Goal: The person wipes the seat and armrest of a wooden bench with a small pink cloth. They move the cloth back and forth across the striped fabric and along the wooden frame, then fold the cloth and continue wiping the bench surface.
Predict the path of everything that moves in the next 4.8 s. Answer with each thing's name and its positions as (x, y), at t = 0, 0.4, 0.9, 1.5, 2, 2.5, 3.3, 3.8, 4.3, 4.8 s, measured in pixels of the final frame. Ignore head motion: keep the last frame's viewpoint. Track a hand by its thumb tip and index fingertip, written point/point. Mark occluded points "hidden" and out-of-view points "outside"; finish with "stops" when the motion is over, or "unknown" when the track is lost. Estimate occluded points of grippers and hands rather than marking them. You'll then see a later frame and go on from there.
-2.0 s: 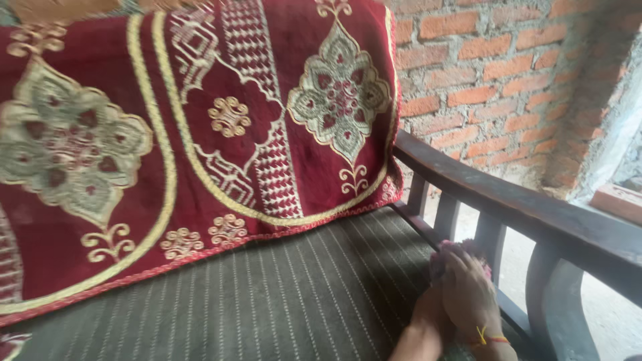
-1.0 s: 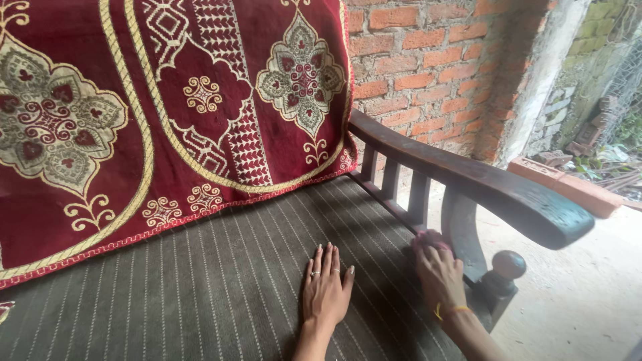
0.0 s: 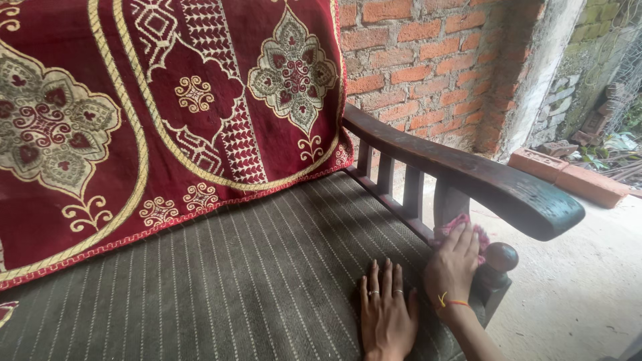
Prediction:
small pink cloth: (462, 235) (453, 196) (428, 156) (395, 147) (374, 140) (375, 140) (377, 140) (460, 170) (429, 157) (501, 184)
left hand: (413, 292)/(392, 265) (410, 291)/(390, 265) (353, 253)/(333, 237) (328, 256)/(310, 238) (308, 231)/(289, 215) (302, 233)/(287, 219) (308, 227)/(290, 214) (404, 179)/(392, 155) (427, 185)/(424, 163) (435, 179)/(425, 159)
right hand: (443, 249)/(463, 225) (443, 214)/(440, 194) (426, 167)/(432, 150) (396, 164)/(397, 147) (370, 148)/(379, 147) (327, 122)/(330, 120) (371, 144)/(386, 145) (455, 177)/(467, 179) (427, 164)/(432, 168) (498, 186)/(496, 178)

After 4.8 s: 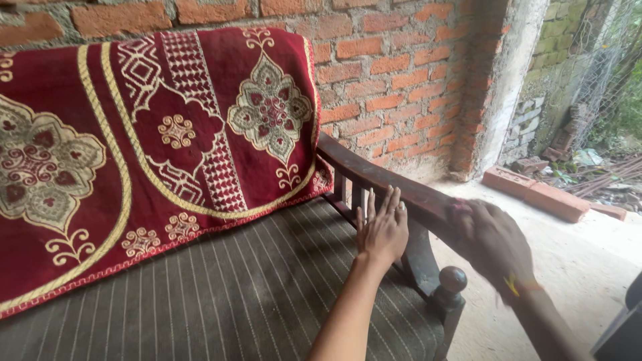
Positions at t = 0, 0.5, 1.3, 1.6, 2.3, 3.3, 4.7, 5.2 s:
small pink cloth: (461, 210) (446, 206) (426, 229) (421, 236) (381, 286) (324, 232) (291, 211) (259, 237)
left hand: (401, 205)/(394, 184) (394, 227)/(395, 222) (389, 249)/(390, 239) (405, 261)/(405, 266) (365, 287)/(362, 281) (282, 292)/(262, 271) (246, 279)/(226, 262) (246, 277)/(227, 260)
right hand: (458, 212)/(458, 203) (439, 216)/(454, 215) (403, 241)/(422, 226) (411, 254)/(431, 233) (382, 300)/(384, 272) (325, 234)/(326, 226) (297, 217)/(285, 205) (269, 244)/(254, 237)

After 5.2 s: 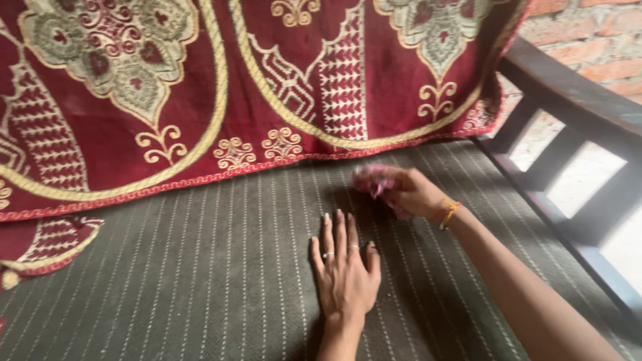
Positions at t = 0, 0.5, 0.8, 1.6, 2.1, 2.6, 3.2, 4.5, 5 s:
small pink cloth: (379, 186) (403, 231) (502, 202) (445, 273) (462, 303) outside outside (340, 351) (313, 300)
left hand: (369, 243)/(345, 214) (372, 245)/(348, 216) (372, 243)/(349, 214) (371, 242)/(357, 218) (400, 309)/(384, 275) (393, 317)/(379, 282) (390, 315)/(383, 285) (290, 329)/(268, 296) (285, 324)/(265, 292)
right hand: (391, 197)/(372, 184) (419, 244)/(394, 217) (493, 194)/(481, 193) (456, 298)/(443, 260) (474, 320)/(463, 288) outside outside outside/(359, 346) (330, 314)/(330, 291)

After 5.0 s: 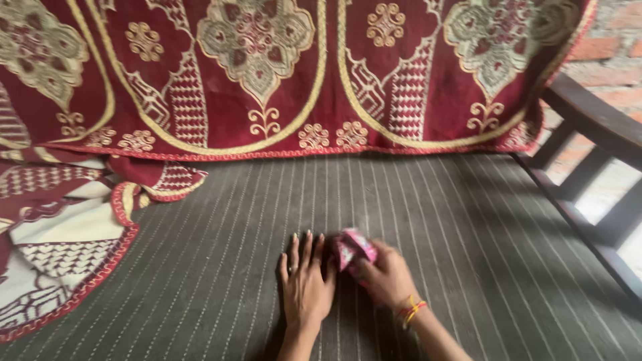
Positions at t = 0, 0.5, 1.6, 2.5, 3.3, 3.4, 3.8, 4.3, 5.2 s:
small pink cloth: (353, 249) (389, 209) (377, 207) (386, 277) (306, 309) (245, 312) (355, 258) (365, 241) (317, 200)
left hand: (330, 259)/(318, 236) (333, 254)/(317, 231) (314, 256)/(296, 233) (264, 263)/(258, 236) (263, 275)/(255, 246) (263, 275)/(254, 245) (262, 286)/(254, 256) (256, 279)/(253, 255) (269, 272)/(267, 261)
right hand: (364, 261)/(367, 245) (389, 222)/(394, 206) (371, 221)/(376, 205) (386, 286)/(389, 264) (300, 315)/(310, 299) (243, 325)/(242, 305) (351, 260)/(361, 247) (358, 241)/(363, 227) (311, 209)/(317, 190)

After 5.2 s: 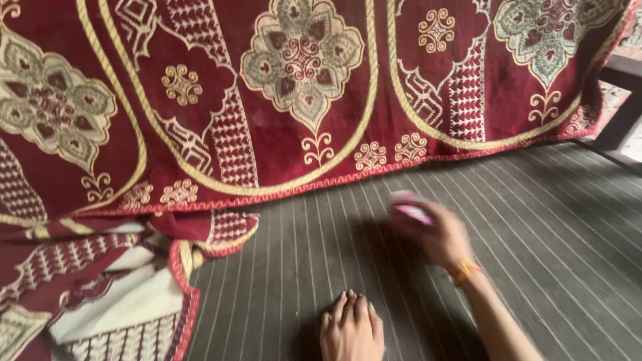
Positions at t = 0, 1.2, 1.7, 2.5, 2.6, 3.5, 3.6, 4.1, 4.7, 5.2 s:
small pink cloth: (411, 214) (464, 197) (466, 181) (470, 167) (446, 168) (460, 180) (453, 169) (446, 173) (371, 182) (361, 180)
left hand: (371, 307)/(359, 294) (356, 227)/(339, 208) (352, 228)/(340, 207) (347, 222)/(328, 204) (348, 222)/(329, 204) (352, 219)/(332, 202) (351, 218)/(332, 202) (351, 216)/(332, 200) stops
right hand: (406, 225)/(408, 203) (461, 208)/(472, 204) (469, 192)/(472, 178) (466, 178)/(464, 165) (454, 179)/(440, 169) (449, 162)/(450, 156) (435, 159)/(432, 158) (426, 173)/(429, 159) (359, 183)/(347, 178) (360, 177)/(352, 170)

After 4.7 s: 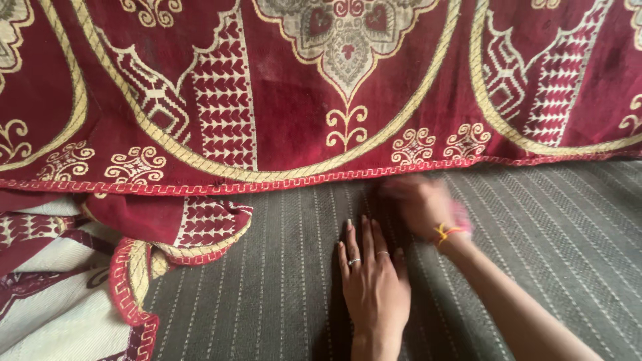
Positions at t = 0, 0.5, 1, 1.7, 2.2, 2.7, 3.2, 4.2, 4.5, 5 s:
small pink cloth: (421, 199) (406, 193) (403, 190) (404, 232) (451, 267) (460, 263) (459, 266) (358, 301) (484, 352) outside
left hand: (398, 249)/(370, 220) (403, 247)/(375, 220) (395, 246)/(365, 217) (337, 235)/(309, 207) (354, 258)/(323, 231) (389, 255)/(363, 226) (389, 257)/(360, 230) (294, 303)/(274, 268) (314, 326)/(299, 282) (330, 343)/(320, 294)
right hand: (404, 198)/(387, 188) (404, 188)/(395, 177) (397, 202)/(409, 170) (397, 248)/(393, 234) (429, 273)/(442, 241) (442, 265)/(453, 236) (431, 278)/(467, 228) (363, 318)/(359, 307) outside/(494, 331) outside

